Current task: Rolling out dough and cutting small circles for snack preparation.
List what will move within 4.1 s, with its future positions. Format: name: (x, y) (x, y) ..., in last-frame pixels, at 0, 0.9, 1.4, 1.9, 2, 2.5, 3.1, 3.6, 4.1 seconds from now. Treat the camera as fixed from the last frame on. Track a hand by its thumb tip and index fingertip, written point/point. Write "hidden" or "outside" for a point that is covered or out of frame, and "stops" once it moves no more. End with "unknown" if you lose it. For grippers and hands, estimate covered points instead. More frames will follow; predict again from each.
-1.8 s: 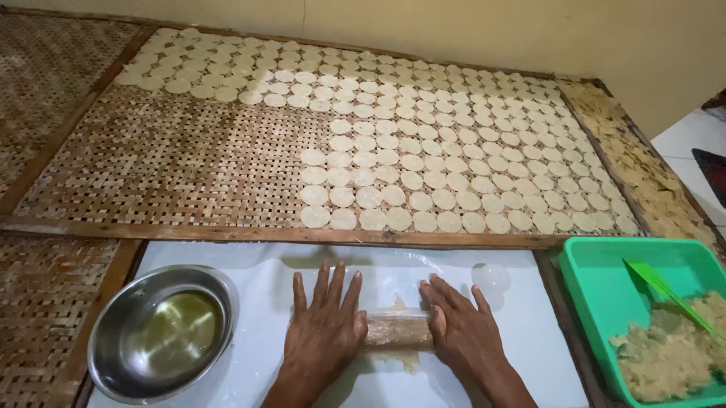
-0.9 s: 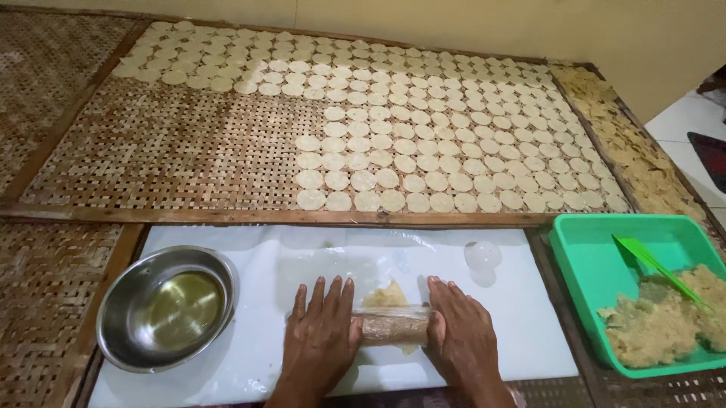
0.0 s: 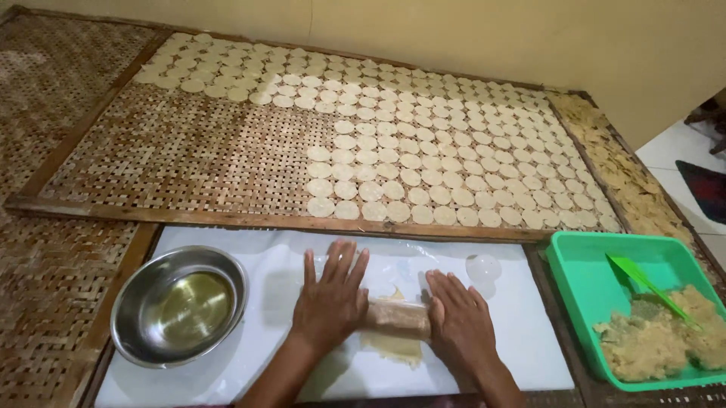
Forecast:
plastic-wrapped wooden rolling pin: (394, 317) (382, 324) (380, 339) (382, 364) (384, 360) (375, 317) (379, 324) (384, 340) (391, 357)
left hand: (366, 293)/(362, 253) (353, 304)/(341, 271) (350, 330)/(334, 297) (364, 392)/(337, 334) (369, 400)/(341, 330) (351, 287)/(331, 249) (361, 319)/(342, 279) (364, 343)/(347, 299) (369, 376)/(352, 324)
right hand: (436, 303)/(432, 274) (429, 311)/(424, 283) (428, 327)/(422, 297) (427, 374)/(439, 330) (423, 371)/(433, 327) (405, 270)/(399, 254) (417, 289)/(406, 261) (436, 311)/(424, 280) (450, 347)/(446, 309)

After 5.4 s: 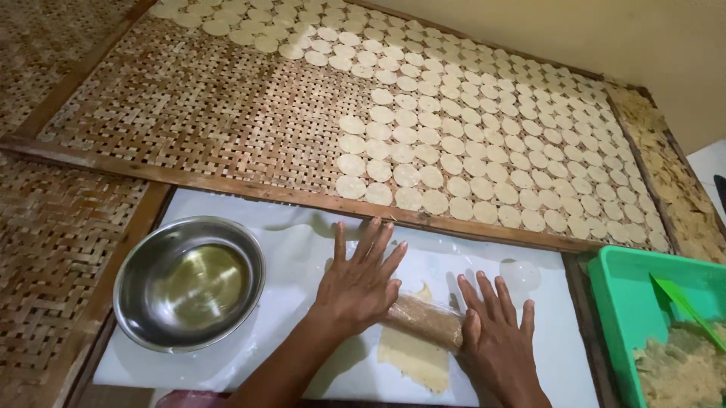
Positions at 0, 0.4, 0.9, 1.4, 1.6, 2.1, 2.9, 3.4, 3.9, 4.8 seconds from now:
plastic-wrapped wooden rolling pin: (420, 318) (413, 328) (409, 347) (410, 374) (412, 381) (412, 340) (413, 287) (415, 299) (416, 332) (429, 371)
left hand: (398, 284)/(401, 244) (387, 304)/(375, 264) (381, 336)/(367, 292) (374, 384)/(364, 331) (372, 405)/(364, 351) (384, 324)/(373, 276) (384, 239)/(384, 196) (384, 263)/(397, 211) (393, 325)/(375, 278) (397, 384)/(382, 328)
right hand: (471, 313)/(463, 278) (467, 323)/(463, 293) (467, 342)/(465, 308) (467, 382)/(471, 339) (469, 395)/(476, 352) (462, 323)/(462, 286) (452, 251)/(455, 218) (446, 264)/(449, 228) (467, 312)/(461, 278) (473, 376)/(483, 338)

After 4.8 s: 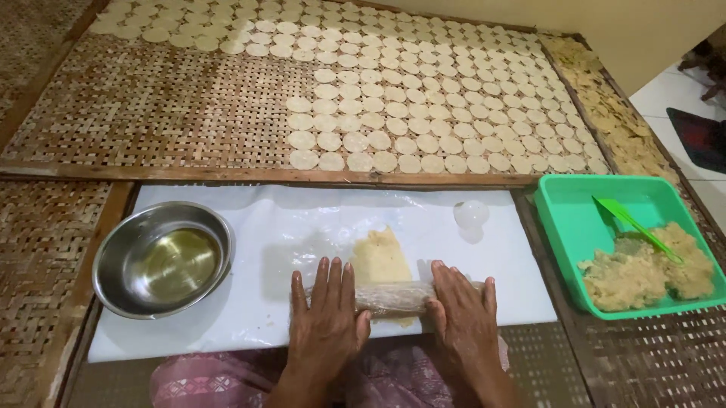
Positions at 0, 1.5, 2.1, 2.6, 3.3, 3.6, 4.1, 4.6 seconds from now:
plastic-wrapped wooden rolling pin: (392, 299) (388, 254) (380, 267) (375, 287) (376, 310) (380, 308) (375, 257) (377, 226)
left hand: (365, 314)/(345, 268) (367, 217)/(369, 182) (350, 246)/(330, 211) (342, 278)/(321, 245) (341, 320)/(320, 276) (347, 324)/(327, 273) (347, 233)/(333, 195) (346, 185)/(338, 149)
right hand: (433, 299)/(438, 265) (433, 247)/(431, 227) (422, 256)/(415, 237) (422, 272)/(412, 249) (434, 306)/(420, 276) (430, 312)/(429, 280) (413, 228)/(405, 209) (412, 187)/(415, 191)

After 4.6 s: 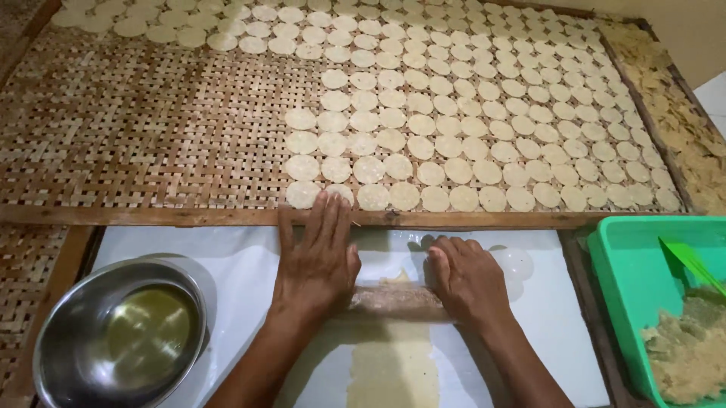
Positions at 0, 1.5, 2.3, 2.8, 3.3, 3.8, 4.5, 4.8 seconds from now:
plastic-wrapped wooden rolling pin: (390, 303) (401, 406) (402, 371) (398, 331) (410, 285) (407, 286) (402, 274) (393, 272)
left hand: (352, 250)/(343, 203) outside/(350, 383) (366, 377)/(354, 331) (374, 321)/(364, 278) (395, 270)/(385, 238) (361, 283)/(364, 246) (385, 258)/(382, 213) (394, 228)/(402, 180)
right hand: (436, 251)/(438, 250) outside/(455, 382) (439, 386)/(455, 341) (423, 349)/(433, 303) (435, 320)/(446, 272) (423, 313)/(434, 268) (418, 305)/(424, 257) (428, 266)/(430, 227)

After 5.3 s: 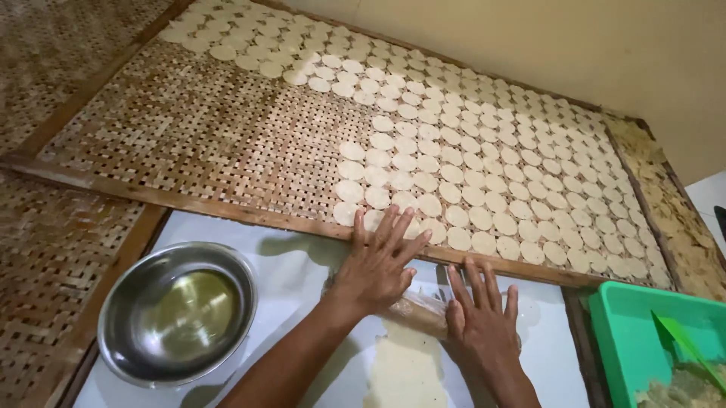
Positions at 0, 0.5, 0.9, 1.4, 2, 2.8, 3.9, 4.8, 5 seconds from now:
plastic-wrapped wooden rolling pin: (420, 314) (418, 329) (416, 348) (414, 375) (406, 387) (411, 403) (414, 349) (422, 368) (427, 345)
left hand: (414, 272)/(428, 232) (404, 305)/(412, 256) (399, 330)/(386, 283) (393, 376)/(378, 327) (369, 406)/(368, 342) (381, 395)/(370, 332) (372, 293)/(392, 245) (398, 362)/(390, 316) (407, 319)/(401, 273)
right hand: (454, 305)/(455, 269) (453, 323)/(445, 294) (452, 347)/(443, 311) (451, 382)/(445, 344) outside/(433, 358) (439, 404)/(447, 351) (453, 311)/(449, 293) (443, 401)/(450, 347) (447, 346)/(454, 311)

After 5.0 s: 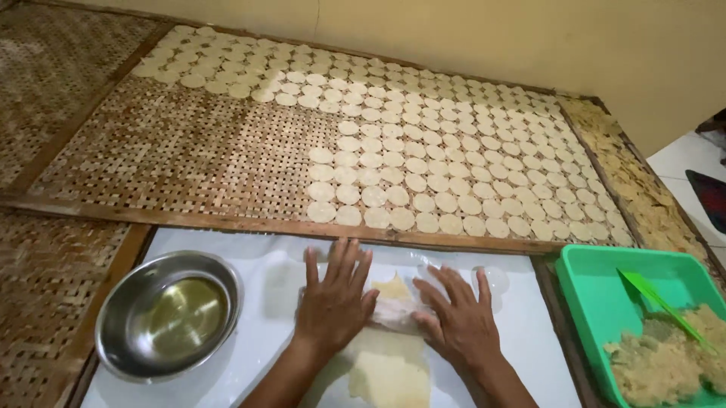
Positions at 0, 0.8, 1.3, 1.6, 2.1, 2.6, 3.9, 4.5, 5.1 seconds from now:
plastic-wrapped wooden rolling pin: (396, 315) (390, 295) (387, 320) (384, 339) (384, 372) (381, 363) (380, 345) (370, 352) (390, 379)
left hand: (376, 294)/(365, 253) (367, 266)/(371, 222) (362, 308)/(346, 271) (359, 343)/(343, 301) outside/(345, 355) (359, 349)/(342, 305) (348, 381)/(345, 318) (336, 388)/(334, 322) (371, 376)/(362, 319)
right hand: (416, 314)/(419, 282) (416, 274)/(415, 240) (418, 303)/(411, 276) (419, 331)/(409, 302) (425, 393)/(418, 353) (421, 333)/(412, 304) outside/(431, 400) (442, 383)/(435, 372) (443, 359)/(431, 325)

